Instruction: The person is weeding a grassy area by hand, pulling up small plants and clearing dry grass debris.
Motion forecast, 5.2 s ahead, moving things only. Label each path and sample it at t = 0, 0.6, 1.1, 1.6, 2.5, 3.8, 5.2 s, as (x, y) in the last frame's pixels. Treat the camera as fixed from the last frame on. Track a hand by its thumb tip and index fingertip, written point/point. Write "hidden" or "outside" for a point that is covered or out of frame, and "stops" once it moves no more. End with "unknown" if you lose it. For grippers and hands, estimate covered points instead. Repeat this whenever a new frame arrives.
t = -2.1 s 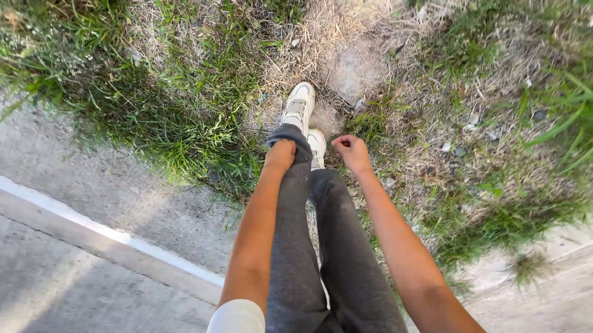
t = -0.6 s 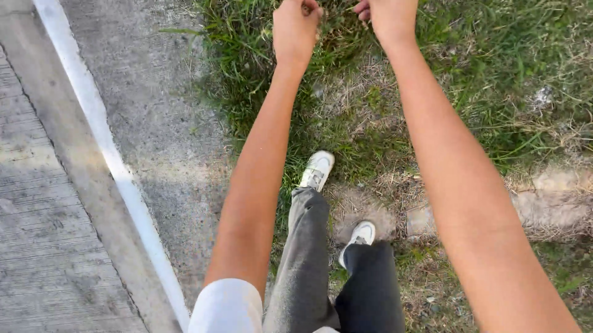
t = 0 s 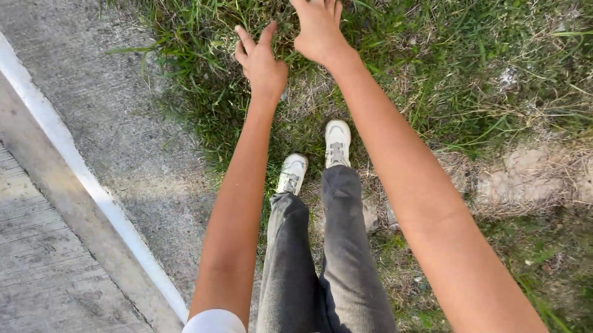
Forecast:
small pale piece of dry plant debris: hidden (346, 116) (318, 118) hidden hidden hidden hidden
left hand: (269, 66)/(275, 25) (313, 141)/(300, 149) (300, 119)/(297, 130) (283, 125)/(279, 130) (293, 109)/(290, 110) (261, 55)/(260, 47) outside
right hand: (306, 37)/outside (334, 123)/(329, 121) (312, 124)/(314, 120) (294, 32)/(296, 35) (293, 104)/(294, 103) (293, 95)/(297, 96) (325, 95)/(319, 95)

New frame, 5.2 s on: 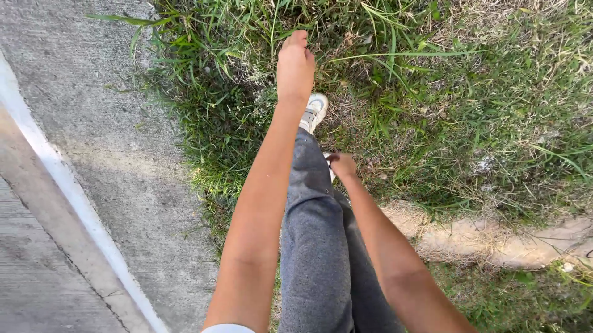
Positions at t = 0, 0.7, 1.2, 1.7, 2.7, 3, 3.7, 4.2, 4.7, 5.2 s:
left hand: (304, 55)/(306, 39) (307, 149)/(304, 150) (310, 145)/(312, 145) (330, 67)/(331, 66) (497, 290)/(496, 259) outside outside outside outside outside
right hand: (332, 163)/(326, 158) (336, 149)/(333, 153) (333, 50)/(339, 33) (350, 126)/(346, 128) (547, 287)/(541, 261) outside outside outside outside outside

